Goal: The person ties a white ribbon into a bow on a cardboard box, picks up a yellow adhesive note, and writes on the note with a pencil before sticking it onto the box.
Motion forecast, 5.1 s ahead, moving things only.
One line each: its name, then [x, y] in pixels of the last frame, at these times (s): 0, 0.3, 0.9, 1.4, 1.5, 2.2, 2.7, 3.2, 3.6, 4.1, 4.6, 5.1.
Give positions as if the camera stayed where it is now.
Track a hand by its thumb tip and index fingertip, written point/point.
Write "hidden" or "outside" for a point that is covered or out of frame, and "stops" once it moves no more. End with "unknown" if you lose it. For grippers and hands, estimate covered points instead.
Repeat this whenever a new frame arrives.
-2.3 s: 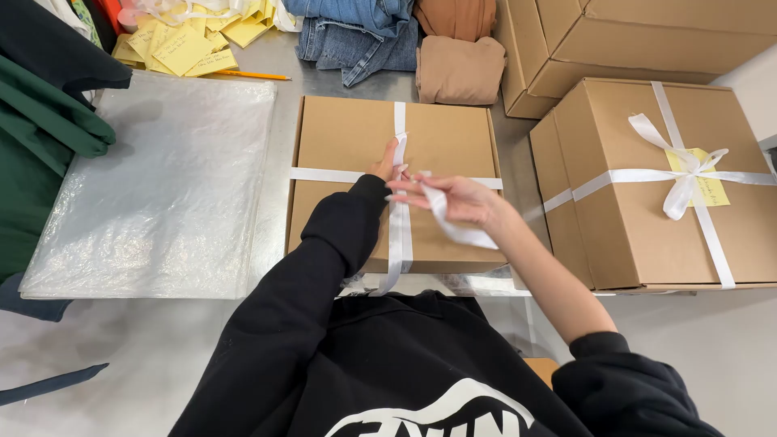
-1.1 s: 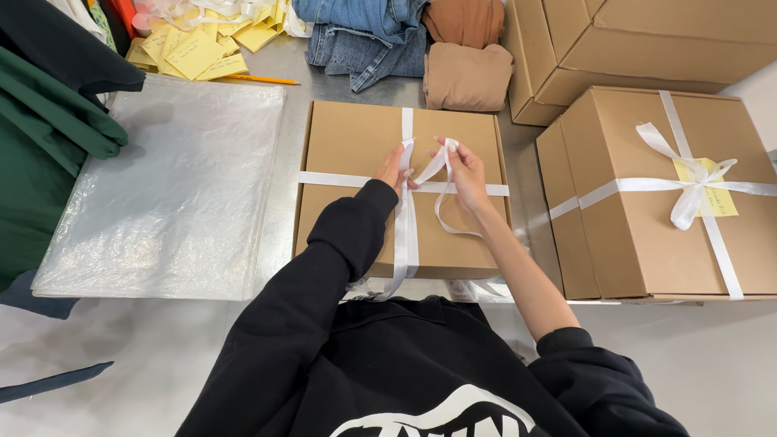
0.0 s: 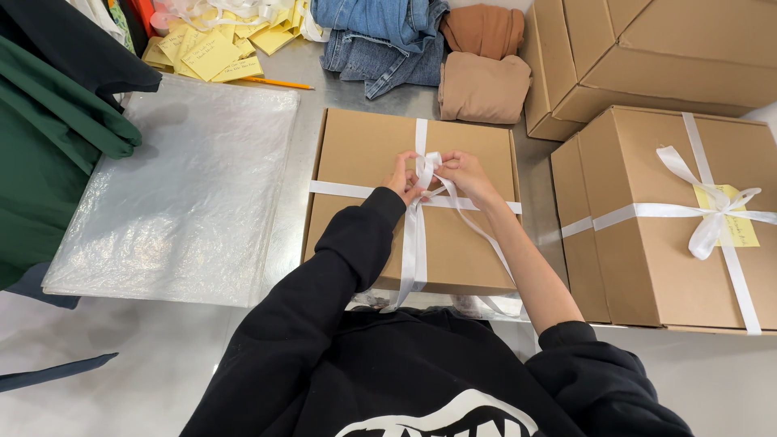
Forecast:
white ribbon: [424, 185] [424, 193] [425, 187] [423, 185] [421, 186] [426, 187] [423, 193] [420, 190] [425, 191] [417, 189] [410, 195] [413, 198]
left hand: [426, 190]/[417, 159] [426, 195]/[428, 167] [428, 193]/[434, 156] [422, 190]/[417, 143] [422, 190]/[418, 142] [429, 191]/[426, 181] [423, 184]/[425, 183] [426, 186]/[428, 186] [424, 184]/[427, 182] [383, 183]/[384, 184] [364, 199]/[363, 197] [372, 186]/[362, 173]
right hand: [433, 172]/[439, 162] [425, 177]/[429, 168] [424, 181]/[425, 172] [426, 179]/[421, 177] [419, 179]/[416, 179] [429, 175]/[428, 163] [450, 184]/[437, 192] [441, 190]/[433, 190] [453, 182]/[448, 172] [452, 185]/[453, 179] [468, 192]/[466, 185] [453, 215]/[454, 182]

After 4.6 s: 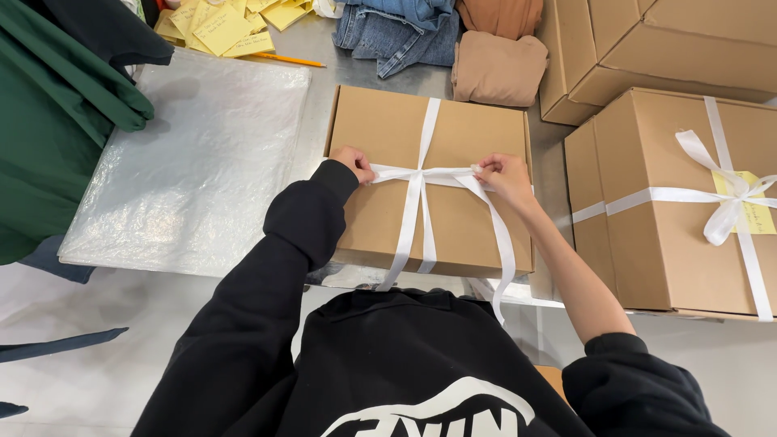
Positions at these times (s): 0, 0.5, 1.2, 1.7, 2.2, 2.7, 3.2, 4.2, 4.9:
left hand: [372, 179]/[371, 177] [381, 165]/[371, 152] [379, 171]/[379, 157] [388, 169]/[383, 157] [388, 155]/[390, 152] [391, 181]/[385, 181] [380, 157]/[373, 164] [384, 149]/[374, 157] [373, 152]/[365, 161]
right hand: [478, 174]/[476, 167] [462, 196]/[464, 163] [518, 176]/[507, 172] [475, 179]/[480, 161] [464, 173]/[460, 166] [481, 163]/[486, 174] [461, 165]/[465, 169] [474, 157]/[480, 168] [477, 160]/[478, 173]

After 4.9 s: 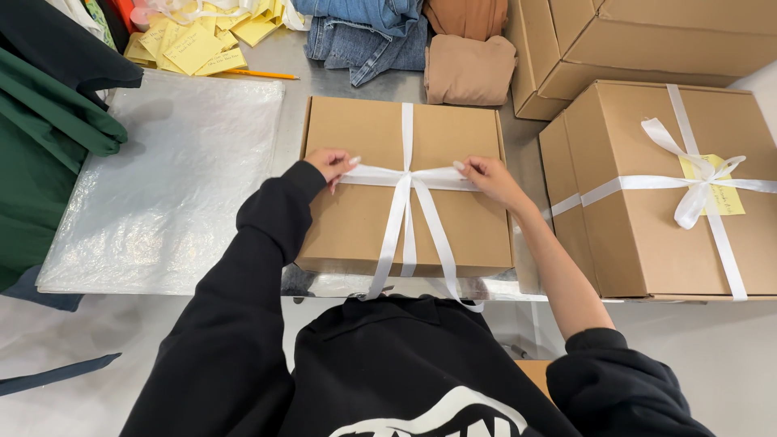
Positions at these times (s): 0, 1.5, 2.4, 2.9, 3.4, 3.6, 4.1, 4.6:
white ribbon: [408, 178] [413, 185] [416, 184] [414, 180] [425, 170] stops
left hand: [356, 162]/[348, 171] [339, 177]/[325, 156] [400, 253]/[392, 247] [390, 321]/[382, 304] [375, 320]/[368, 313] [360, 316]/[357, 311] [270, 289]/[272, 285] [87, 250]/[94, 247]
right hand: [459, 164]/[461, 176] [487, 193]/[488, 173] [442, 256]/[440, 257] [449, 324]/[447, 315] [484, 333]/[481, 325] [482, 327]/[477, 317] [404, 285]/[400, 278] [306, 201]/[305, 192]

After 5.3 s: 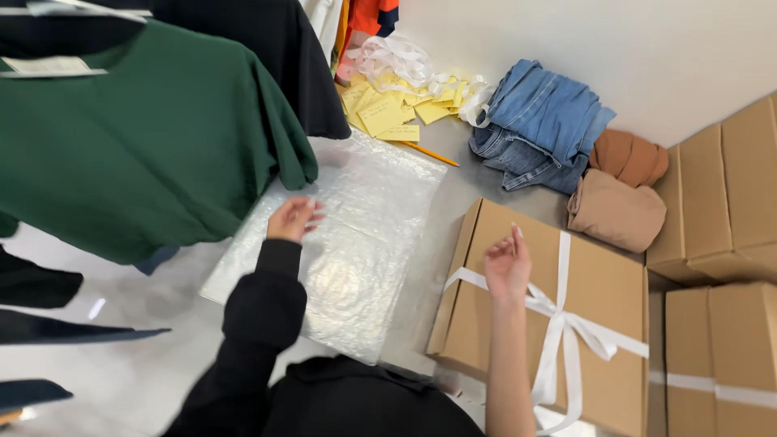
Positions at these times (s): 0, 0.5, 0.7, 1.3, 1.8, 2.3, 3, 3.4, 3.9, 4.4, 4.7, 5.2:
orange-yellow pencil: [429, 152] [429, 152] [432, 155] [435, 153] [443, 138] [427, 141] [432, 145] [436, 144] [434, 139] [425, 203] [426, 275] [420, 386]
yellow sticky note: [381, 114] [381, 114] [381, 114] [381, 114] [381, 117] [373, 109] [362, 106] [370, 98] [365, 84] [381, 170] [377, 199] [380, 340]
left hand: [314, 200]/[312, 203] [399, 177]/[398, 180] [412, 175]/[411, 177] [390, 154]/[379, 135] [384, 149]/[373, 137] [381, 146]/[369, 128] [386, 142]/[374, 117] [374, 119]/[379, 86] [380, 122]/[367, 79] [362, 176]/[356, 165] [351, 214]/[334, 204] [352, 358]/[310, 326]
right hand: [516, 232]/[514, 227] [455, 175]/[454, 167] [446, 172]/[446, 160] [456, 167]/[456, 163] [467, 148]/[465, 145] [455, 145]/[457, 149] [455, 146]/[456, 164] [448, 157]/[452, 157] [464, 150]/[463, 152] [453, 169]/[448, 173] [452, 214]/[438, 219] [389, 338]/[400, 350]

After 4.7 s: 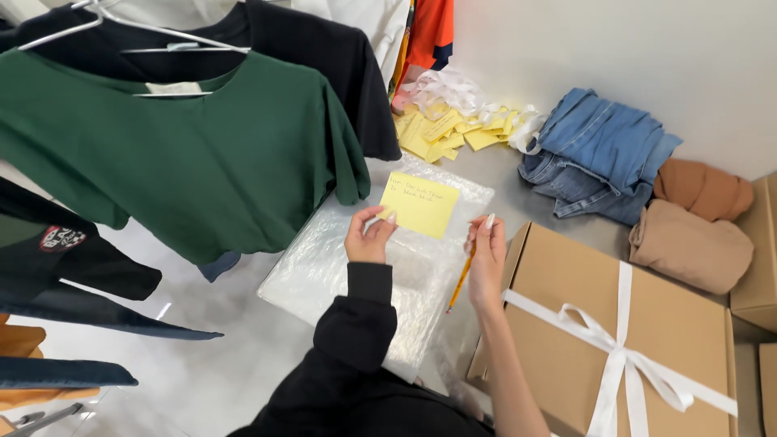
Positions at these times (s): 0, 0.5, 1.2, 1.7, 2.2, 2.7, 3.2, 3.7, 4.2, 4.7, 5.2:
orange-yellow pencil: [463, 277] [452, 382] outside outside outside outside outside outside outside outside outside
yellow sticky note: [419, 204] [414, 335] outside outside outside outside outside outside outside outside outside
left hand: [394, 216]/[379, 207] [385, 354]/[347, 317] outside/[360, 429] outside/[327, 433] outside outside outside/[351, 417] [357, 436]/[351, 420] outside/[353, 419] outside/[357, 422] outside/[344, 430]
right hand: [491, 220]/[477, 225] [422, 335]/[432, 350] outside outside [427, 425]/[413, 425] outside outside outside [413, 436]/[410, 435] outside outside/[403, 430]

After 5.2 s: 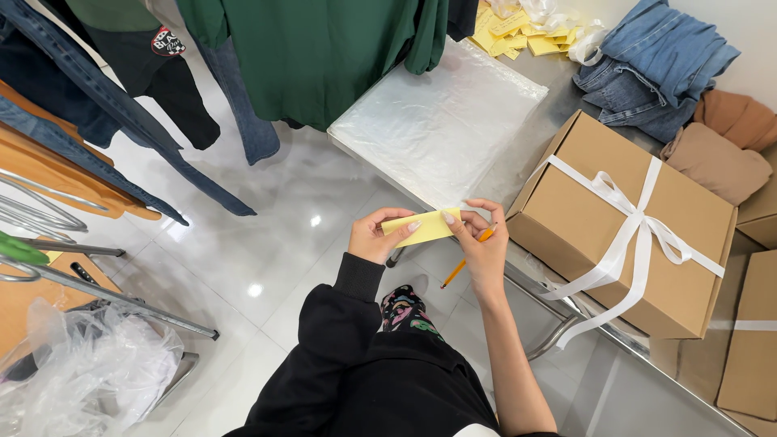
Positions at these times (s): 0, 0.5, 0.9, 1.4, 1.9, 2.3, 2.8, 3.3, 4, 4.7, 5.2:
orange-yellow pencil: [466, 260] [468, 260] [469, 262] [466, 262] [449, 261] [446, 261] [441, 266] [455, 259] [458, 261] [464, 245] [478, 244]
yellow sticky note: [421, 227] [425, 226] [427, 228] [426, 229] [419, 228] [419, 228] [418, 230] [420, 227] [414, 234] [408, 239] [415, 236]
left hand: [416, 226]/[410, 214] [416, 219]/[413, 212] [420, 219]/[416, 211] [417, 220]/[413, 210] [408, 220]/[404, 209] [411, 219]/[407, 209] [415, 220]/[411, 217] [417, 219]/[413, 214] [411, 227]/[408, 220] [407, 228]/[406, 223] [395, 227]/[392, 230]
right hand: [446, 215]/[467, 203] [447, 215]/[453, 210] [449, 217]/[456, 211] [447, 217]/[454, 212] [425, 221]/[432, 214] [426, 222]/[431, 217] [424, 221]/[426, 222] [480, 213]/[456, 216] [442, 217]/[442, 220] [427, 225]/[429, 225] [443, 220]/[447, 220]

